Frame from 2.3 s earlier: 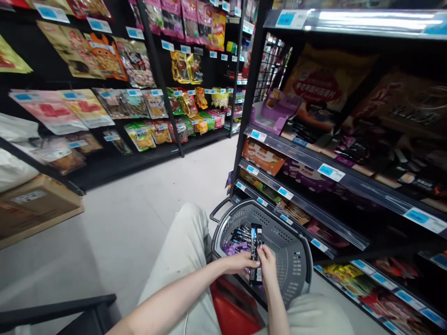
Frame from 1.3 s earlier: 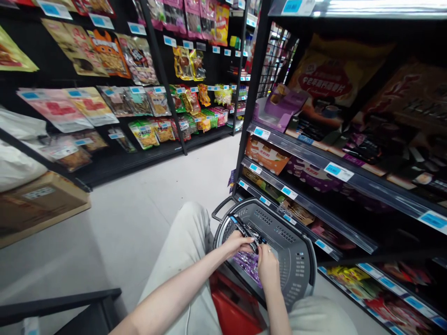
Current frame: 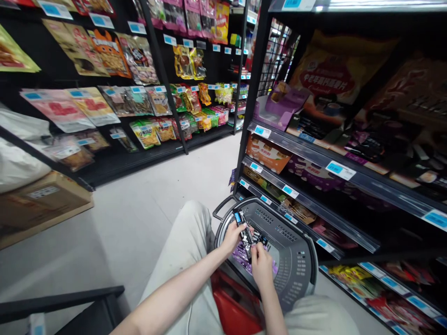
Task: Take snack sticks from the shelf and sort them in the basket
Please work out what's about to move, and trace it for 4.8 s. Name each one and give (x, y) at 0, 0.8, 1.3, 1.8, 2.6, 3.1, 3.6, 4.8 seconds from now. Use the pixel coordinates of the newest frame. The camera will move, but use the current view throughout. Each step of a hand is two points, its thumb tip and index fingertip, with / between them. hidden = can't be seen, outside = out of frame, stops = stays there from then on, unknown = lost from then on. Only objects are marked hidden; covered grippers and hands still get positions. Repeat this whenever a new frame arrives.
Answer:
bunch of black snack sticks: (244, 234) (248, 248) (252, 257) (251, 258) (254, 261) (245, 255) (239, 246) (275, 270)
left hand: (247, 224)/(247, 223) (258, 240)/(254, 245) (263, 251)/(264, 253) (256, 239)/(255, 247) (257, 240)/(252, 246) (252, 231)/(249, 237) (242, 217)/(242, 221) (270, 291)/(270, 283)
right hand: (254, 247)/(252, 253) (259, 243)/(260, 241) (266, 244)/(265, 244) (260, 245)/(257, 244) (262, 239)/(264, 249) (246, 250)/(248, 244) (238, 261)/(236, 254) (288, 249)/(290, 262)

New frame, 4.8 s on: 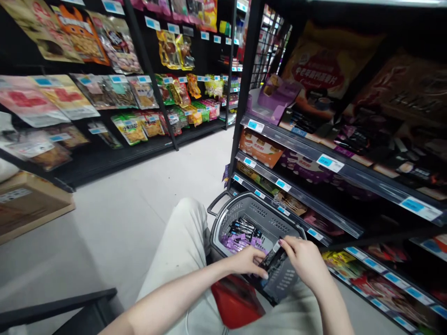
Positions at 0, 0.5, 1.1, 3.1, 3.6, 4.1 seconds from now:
bunch of black snack sticks: (271, 260) (261, 262) (258, 266) hidden hidden hidden
bunch of black snack sticks: hidden hidden hidden hidden (304, 120) (314, 134)
left hand: (267, 280)/(266, 273) (263, 267)/(270, 264) (258, 277)/(265, 273) unknown
right hand: (283, 240)/(285, 251) (272, 240)/(274, 245) (276, 239)/(275, 247) (319, 120)/(320, 120) (319, 120)/(318, 124) (334, 121)/(338, 125)

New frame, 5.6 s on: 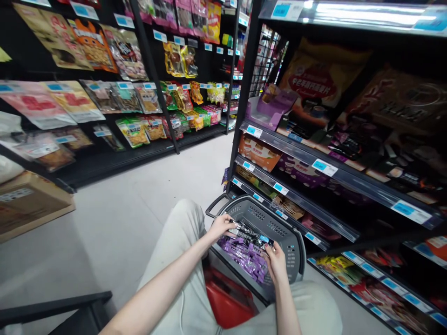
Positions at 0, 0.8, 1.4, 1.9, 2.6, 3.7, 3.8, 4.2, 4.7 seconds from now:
bunch of black snack sticks: (250, 235) (250, 249) (250, 251) (250, 249) (250, 242) (242, 245) (241, 245) (245, 238) (252, 235)
left hand: (239, 226)/(236, 224) (255, 259)/(255, 256) (245, 241)/(250, 228) (243, 240)/(244, 235) (245, 235)/(247, 225) (235, 234)/(235, 230) (236, 236)/(235, 232) (239, 233)/(237, 231) (243, 230)/(242, 228)
right hand: (266, 245)/(268, 242) (253, 247)/(252, 243) (250, 253)/(250, 243) (253, 256)/(250, 242) (258, 247)/(254, 245) unknown

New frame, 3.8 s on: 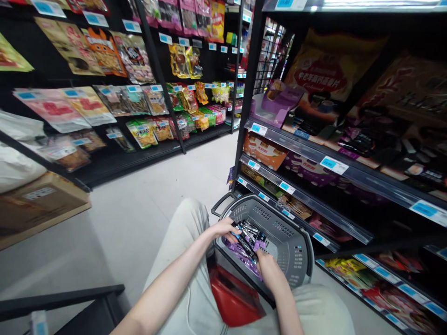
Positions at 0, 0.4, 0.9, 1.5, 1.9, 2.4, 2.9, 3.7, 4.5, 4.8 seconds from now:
bunch of black snack sticks: (247, 245) (251, 238) (258, 235) (259, 235) (260, 236) (254, 242) (249, 239) (254, 236) stops
left hand: (241, 235)/(240, 231) (244, 232)/(243, 231) (249, 229)/(247, 227) (249, 229)/(248, 226) (249, 229)/(250, 226) (244, 230)/(245, 229) (238, 226)/(236, 225) (243, 227)/(244, 226) (246, 233)/(247, 231) (248, 231)/(247, 231)
right hand: (263, 263)/(256, 258) (265, 252)/(266, 247) (277, 246)/(280, 243) (281, 245)/(283, 238) (281, 247)/(282, 242) (272, 254)/(270, 248) (269, 254)/(265, 255) (274, 248)/(274, 248) stops

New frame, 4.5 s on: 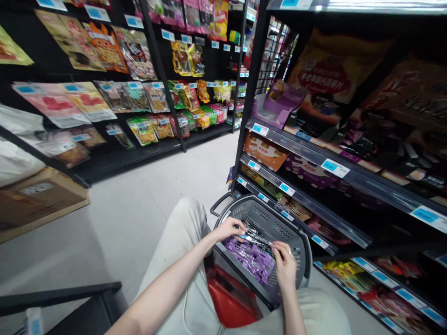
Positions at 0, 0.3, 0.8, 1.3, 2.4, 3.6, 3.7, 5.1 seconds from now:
bunch of black snack sticks: (255, 240) (256, 239) (259, 239) (253, 250) (258, 266) (265, 245) (263, 244) hidden
left hand: (245, 234)/(245, 232) (246, 232)/(246, 232) (248, 233)/(246, 225) (240, 254)/(244, 247) (250, 281)/(256, 280) (249, 233)/(250, 233) (247, 229)/(247, 232) unknown
right hand: (276, 249)/(271, 249) (274, 248)/(272, 250) (270, 243)/(277, 241) (272, 247)/(273, 241) (276, 246)/(273, 243) (286, 250)/(285, 248) (284, 249)/(282, 247) (307, 151)/(304, 151)

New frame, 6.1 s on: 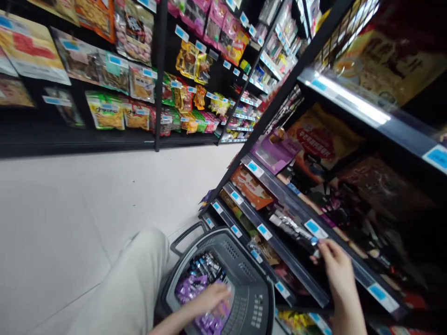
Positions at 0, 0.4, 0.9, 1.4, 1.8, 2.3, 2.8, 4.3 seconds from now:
bunch of black snack sticks: (267, 256) outside (225, 331) (228, 319) (231, 322) (229, 327) (228, 322) (231, 323)
left hand: (230, 289)/(231, 302) outside outside (217, 307)/(222, 282) (215, 320)/(224, 296) (219, 315)/(222, 303) (219, 302)/(221, 289) outside/(224, 304)

